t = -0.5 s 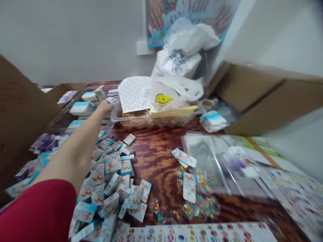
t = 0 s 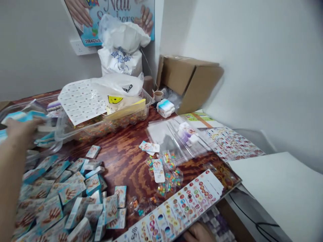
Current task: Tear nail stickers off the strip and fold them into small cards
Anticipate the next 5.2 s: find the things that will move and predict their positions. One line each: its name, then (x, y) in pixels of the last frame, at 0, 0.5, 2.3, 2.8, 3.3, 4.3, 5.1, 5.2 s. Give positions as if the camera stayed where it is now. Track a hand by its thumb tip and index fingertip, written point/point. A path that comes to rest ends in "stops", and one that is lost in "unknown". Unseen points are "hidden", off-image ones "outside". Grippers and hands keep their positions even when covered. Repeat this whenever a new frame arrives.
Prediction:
long nail sticker strip: (174, 210) (174, 210) (174, 210) (174, 210) (174, 210) (166, 233) outside outside
stack of flat blue-and-white cartons: (88, 153) (174, 233) hidden hidden hidden hidden hidden hidden

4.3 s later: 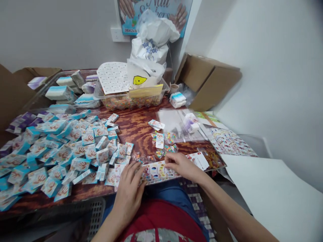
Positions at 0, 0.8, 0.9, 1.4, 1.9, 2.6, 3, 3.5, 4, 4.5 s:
long nail sticker strip: (155, 171) (143, 184) (145, 208) (145, 177) (144, 180) (147, 171) (155, 167) (176, 161) (172, 159) (155, 158)
small flat printed carton: (156, 124) (156, 124) (156, 124) (156, 124) (156, 124) (156, 124) (156, 124) (156, 124) (149, 125) (142, 161)
small clear packet of colorful candy: hidden hidden hidden (159, 155) (159, 155) (159, 154) (157, 165) (180, 159) (176, 158) (159, 156)
left hand: (142, 179)/(146, 168) (131, 189)/(140, 185) (126, 185)/(140, 184) (141, 171)/(142, 174) (144, 175)/(148, 185) (148, 168)/(149, 172) (157, 169)/(155, 174) (156, 138)/(161, 132) (149, 128)/(151, 127) (137, 158)/(140, 158)
right hand: (167, 164)/(166, 166) (155, 177)/(151, 179) (154, 180)/(152, 187) (152, 165)/(151, 173) (143, 179)/(147, 181) (162, 153)/(165, 156) (159, 166)/(160, 168) (176, 163)/(180, 166) (173, 160)/(177, 162) (156, 156)/(163, 159)

